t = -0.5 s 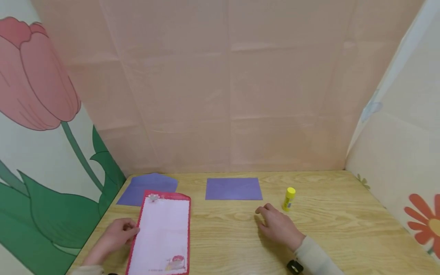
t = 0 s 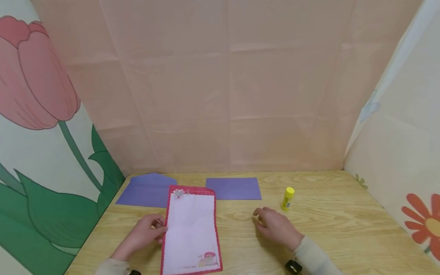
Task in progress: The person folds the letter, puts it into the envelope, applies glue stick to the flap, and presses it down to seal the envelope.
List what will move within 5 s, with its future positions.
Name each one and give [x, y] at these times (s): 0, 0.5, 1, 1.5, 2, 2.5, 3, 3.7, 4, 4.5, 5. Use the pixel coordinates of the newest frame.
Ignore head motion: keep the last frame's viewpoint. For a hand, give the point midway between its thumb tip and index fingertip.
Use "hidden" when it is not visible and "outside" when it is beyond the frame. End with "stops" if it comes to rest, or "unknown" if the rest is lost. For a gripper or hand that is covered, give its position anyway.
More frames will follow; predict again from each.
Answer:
white letter paper with red border: [192, 228] [218, 225] [229, 223] [232, 232] [235, 238] [235, 237] [234, 237] [235, 233] [233, 224] [229, 218] [229, 213]
left hand: [175, 229] [201, 224] [212, 224] [213, 219] [215, 221] [219, 218] [218, 217] [216, 215] [213, 210] [209, 205] [213, 212]
right hand: [264, 221] [257, 220] [260, 217] [263, 216] [265, 216] [261, 212] [262, 213] [261, 210] [260, 213] [260, 221] [259, 215]

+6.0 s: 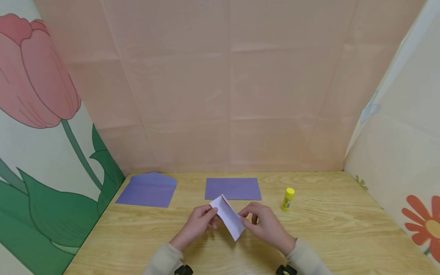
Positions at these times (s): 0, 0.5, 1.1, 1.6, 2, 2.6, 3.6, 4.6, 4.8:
white letter paper with red border: [229, 217] [230, 219] [230, 219] [233, 222] [235, 224] [238, 232] [236, 240] [229, 230] [226, 226]
left hand: [227, 211] [233, 211] [231, 217] [230, 219] [231, 222] [232, 215] [239, 215] [229, 207] [225, 204]
right hand: [248, 219] [242, 224] [238, 225] [252, 208] [252, 208] [250, 210] [243, 222] [247, 222] [250, 222]

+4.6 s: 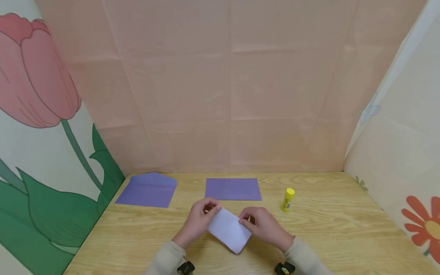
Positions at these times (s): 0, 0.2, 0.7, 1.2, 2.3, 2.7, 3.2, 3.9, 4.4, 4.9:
white letter paper with red border: [229, 230] [226, 226] [222, 221] [221, 214] [230, 203] [230, 203] [233, 210] [233, 214] stops
left hand: [229, 207] [225, 205] [218, 200] [213, 196] [221, 209] [220, 212] [221, 216] [210, 209] [174, 205] [177, 213]
right hand: [247, 222] [250, 222] [251, 220] [248, 221] [254, 209] [256, 210] [256, 207] [256, 210] stops

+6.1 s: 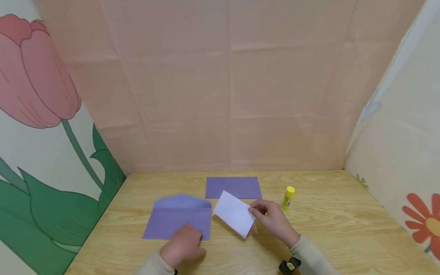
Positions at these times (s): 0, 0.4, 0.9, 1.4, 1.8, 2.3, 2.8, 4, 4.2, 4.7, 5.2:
white letter paper with red border: [235, 214] [235, 213] [235, 213] [239, 208] [239, 208] [240, 208] [241, 202] [237, 197] [236, 198] [230, 206] [233, 208]
purple envelope with open flap: [179, 218] [195, 220] [215, 221] [226, 222] [225, 222] [226, 223] [229, 227] [233, 228] stops
left hand: [208, 250] [224, 255] [245, 263] [229, 235] [213, 226] [214, 227] [216, 230] stops
right hand: [257, 210] [257, 210] [258, 210] [262, 205] [263, 206] [263, 206] [264, 203] [260, 202] [259, 202] [254, 205] [255, 206]

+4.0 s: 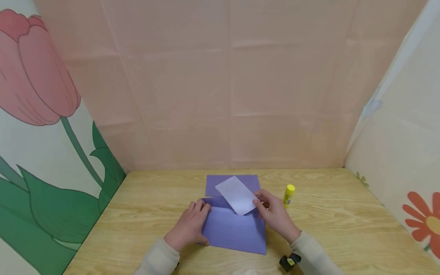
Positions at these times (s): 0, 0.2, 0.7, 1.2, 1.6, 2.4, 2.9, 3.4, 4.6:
white letter paper with red border: [237, 196] [236, 197] [231, 204] [233, 206] [232, 207] [240, 194] [245, 186] [243, 189] [240, 186]
purple envelope with open flap: [234, 226] [234, 226] [235, 228] [235, 229] [235, 230] [234, 210] [234, 200] stops
left hand: [218, 228] [218, 228] [219, 228] [219, 228] [219, 228] [217, 203] [225, 210] stops
right hand: [261, 200] [260, 200] [255, 203] [255, 205] [253, 206] [257, 203] [260, 199] [259, 199] [252, 201]

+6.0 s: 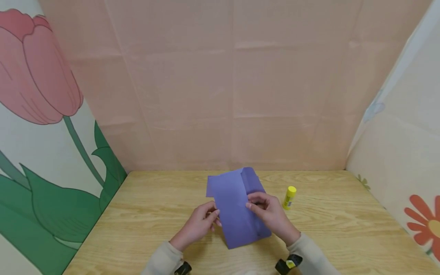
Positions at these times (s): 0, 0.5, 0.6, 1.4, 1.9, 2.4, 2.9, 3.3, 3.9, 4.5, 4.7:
purple envelope with open flap: [239, 209] [241, 215] [242, 218] [233, 214] [234, 215] stops
left hand: [227, 215] [225, 205] [222, 204] [212, 220] [213, 223] [216, 220] [215, 224] [217, 225] [218, 219] stops
right hand: [254, 203] [254, 204] [254, 208] [263, 212] [268, 215] [268, 216] [267, 219] [267, 221] [268, 221] [273, 204] [285, 191]

